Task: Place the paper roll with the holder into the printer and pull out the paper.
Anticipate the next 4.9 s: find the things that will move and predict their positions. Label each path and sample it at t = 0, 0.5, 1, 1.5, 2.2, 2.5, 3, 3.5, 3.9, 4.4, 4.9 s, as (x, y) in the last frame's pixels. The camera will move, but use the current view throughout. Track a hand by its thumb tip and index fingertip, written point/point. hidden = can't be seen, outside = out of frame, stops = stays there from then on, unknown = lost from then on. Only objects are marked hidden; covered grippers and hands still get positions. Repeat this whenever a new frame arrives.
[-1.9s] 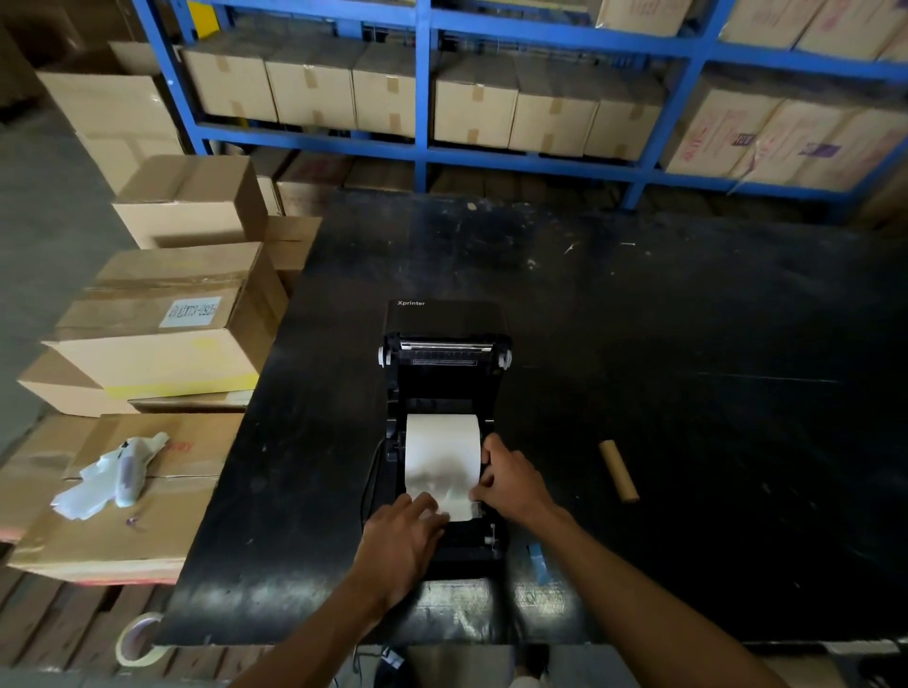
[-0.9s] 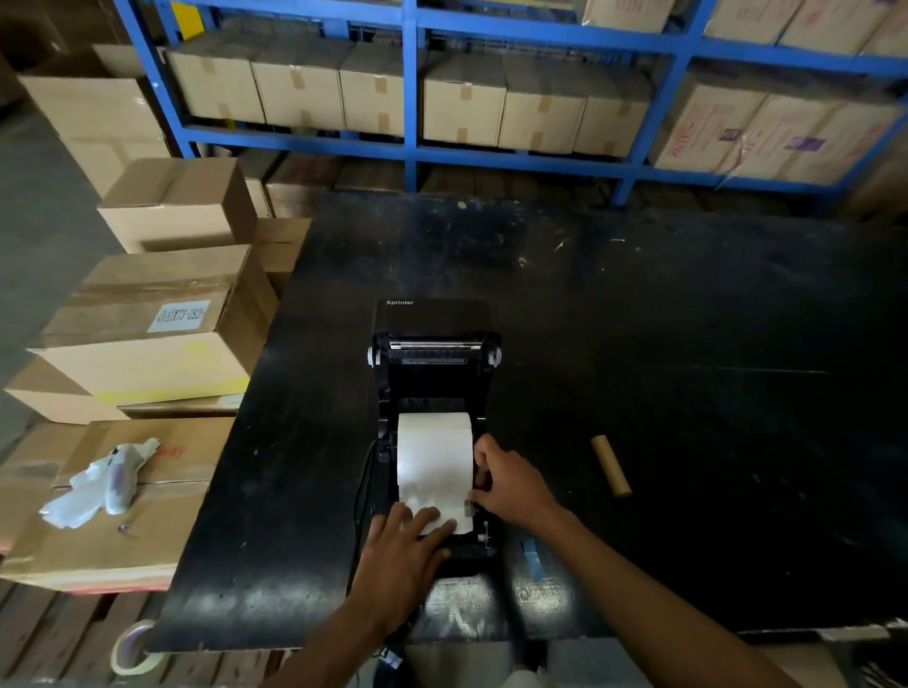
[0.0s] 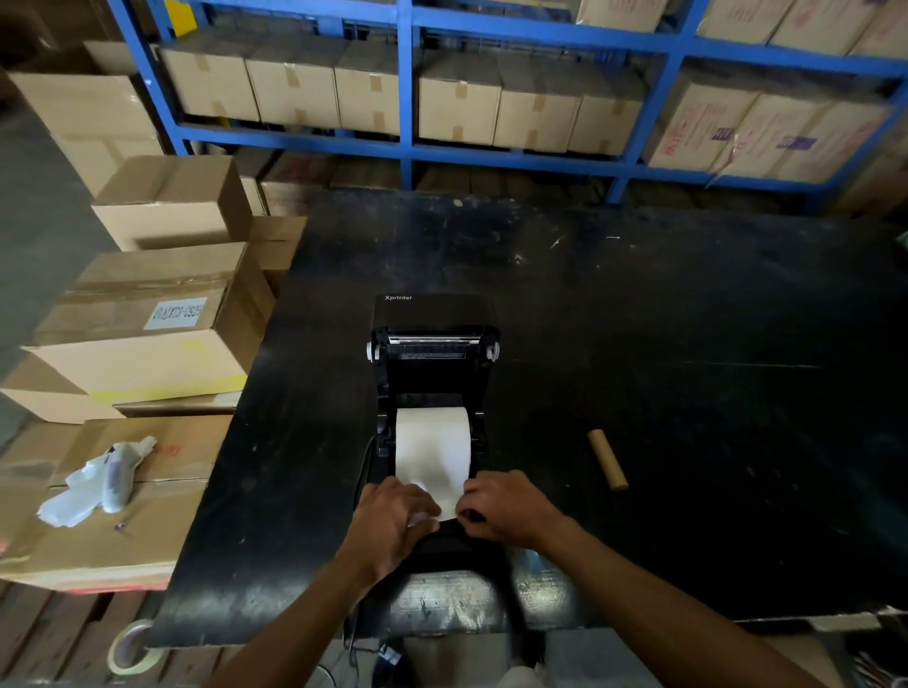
white label paper roll: (433, 452) (433, 452) (434, 457) (433, 465) (434, 473) (434, 475) (434, 476) (434, 476) (433, 479) (434, 485) (435, 488)
left hand: (440, 518)/(440, 512) (431, 511)/(434, 521) (423, 535)/(429, 532) (409, 559)/(427, 552) (427, 544)/(434, 540) (430, 541)/(438, 523) (441, 580)/(433, 531) (405, 581)/(427, 553) (398, 583)/(426, 557) (391, 580)/(425, 559) (392, 599)/(425, 570)
right hand: (463, 512)/(467, 516) (464, 516)/(466, 520) (472, 529)/(470, 533) (469, 550)/(466, 552) (471, 580)/(475, 578) (481, 584)/(476, 583) (454, 588)/(448, 523) (470, 574)/(453, 554) (466, 582)/(452, 564) (474, 600)/(448, 551) (482, 593)/(456, 575)

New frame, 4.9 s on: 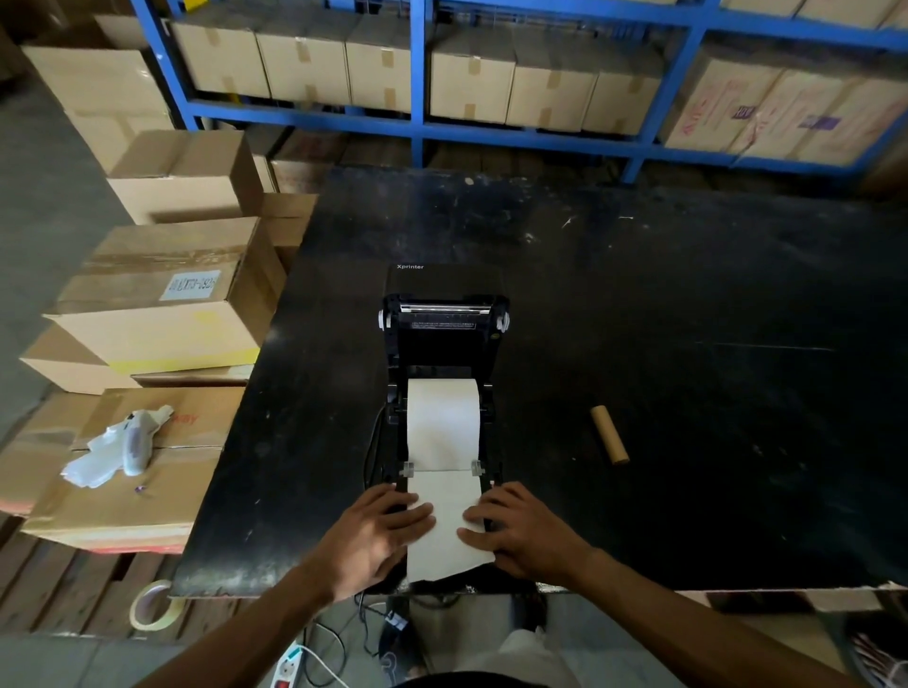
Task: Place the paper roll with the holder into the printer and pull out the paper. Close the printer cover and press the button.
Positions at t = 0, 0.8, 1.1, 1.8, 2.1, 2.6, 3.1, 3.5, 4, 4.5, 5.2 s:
white label paper roll: (444, 450) (444, 452) (445, 525) (445, 525) (445, 525) (445, 525) (445, 525) (445, 525) (445, 525) (445, 525) hidden
black printer cover: (444, 314) (444, 314) (444, 314) (446, 355) (443, 405) (446, 428) stops
left hand: (401, 557)/(433, 532) (402, 468)/(431, 453) (421, 355)/(414, 307) (421, 360)/(399, 338) (424, 454)/(400, 403) (422, 448)/(405, 424) (415, 432)/(390, 430) stops
right hand: (488, 554)/(463, 536) (495, 453)/(464, 440) (488, 347)/(489, 301) (478, 368)/(495, 342) (479, 462)/(503, 406) (494, 432)/(505, 415) (503, 421)/(500, 423) stops

